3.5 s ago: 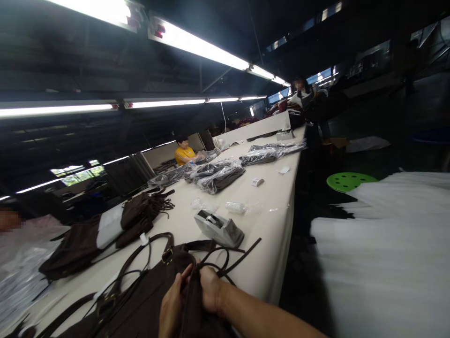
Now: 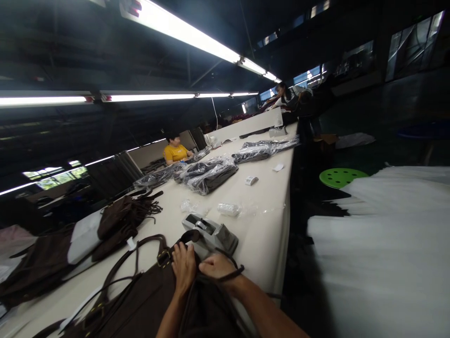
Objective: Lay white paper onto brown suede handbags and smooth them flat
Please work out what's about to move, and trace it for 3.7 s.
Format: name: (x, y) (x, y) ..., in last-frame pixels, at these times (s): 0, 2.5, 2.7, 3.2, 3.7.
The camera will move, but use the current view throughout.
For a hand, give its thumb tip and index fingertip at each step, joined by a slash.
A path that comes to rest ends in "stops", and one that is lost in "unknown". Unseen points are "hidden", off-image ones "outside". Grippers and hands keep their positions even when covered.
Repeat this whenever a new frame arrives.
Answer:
brown suede handbag: (155, 305) (151, 310) (153, 309) (151, 317) (148, 330)

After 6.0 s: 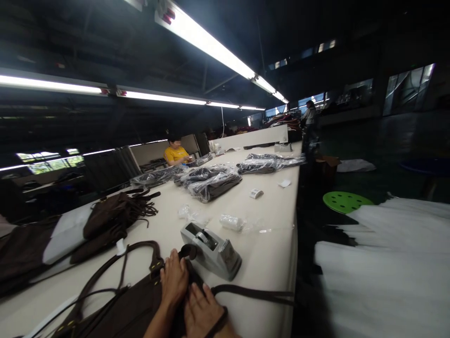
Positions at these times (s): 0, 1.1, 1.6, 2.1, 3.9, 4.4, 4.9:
brown suede handbag: (134, 315) (154, 333) outside outside outside outside outside
left hand: (179, 259)/(174, 253) (142, 303)/(143, 274) unknown

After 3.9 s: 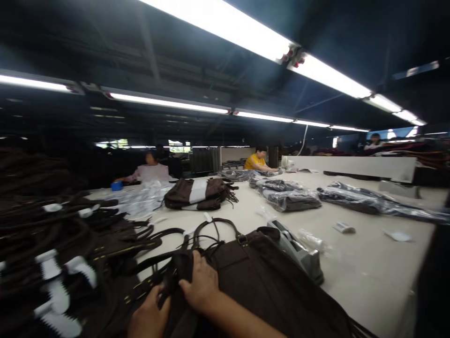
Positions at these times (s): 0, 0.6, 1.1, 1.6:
brown suede handbag: (250, 296) (236, 284) (233, 296) (229, 317)
right hand: (180, 290)/(193, 253) (169, 265)/(178, 261) (166, 287)/(188, 262) (173, 294)/(168, 277)

